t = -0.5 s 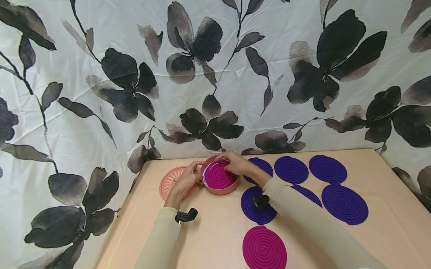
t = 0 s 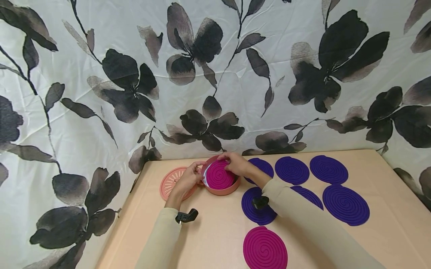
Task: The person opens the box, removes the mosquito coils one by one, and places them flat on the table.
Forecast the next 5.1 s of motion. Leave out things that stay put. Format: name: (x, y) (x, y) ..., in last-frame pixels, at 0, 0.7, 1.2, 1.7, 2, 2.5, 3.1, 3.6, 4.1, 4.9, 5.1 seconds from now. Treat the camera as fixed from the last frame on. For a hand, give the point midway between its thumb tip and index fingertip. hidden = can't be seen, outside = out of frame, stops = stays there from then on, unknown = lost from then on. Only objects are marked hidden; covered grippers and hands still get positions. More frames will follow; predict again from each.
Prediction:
pink mosquito coil: (221, 175) (220, 175) (222, 174) (230, 176) (237, 179) (246, 186) (261, 198) (277, 203) (291, 212) (304, 234) (306, 238)
right hand: (220, 166) (221, 168) (223, 164) (232, 165) (238, 168) (247, 173) (263, 184) (277, 188) (291, 196) (303, 215) (305, 219)

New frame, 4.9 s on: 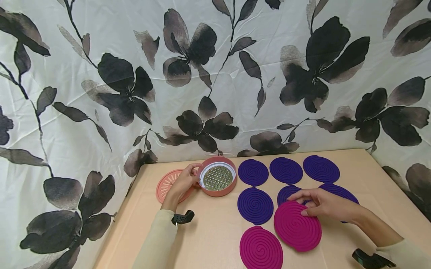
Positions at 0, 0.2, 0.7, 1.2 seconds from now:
pink mosquito coil: (298, 226) (300, 229) (305, 237) (309, 242)
right hand: (296, 208) (299, 211) (303, 219) (306, 224)

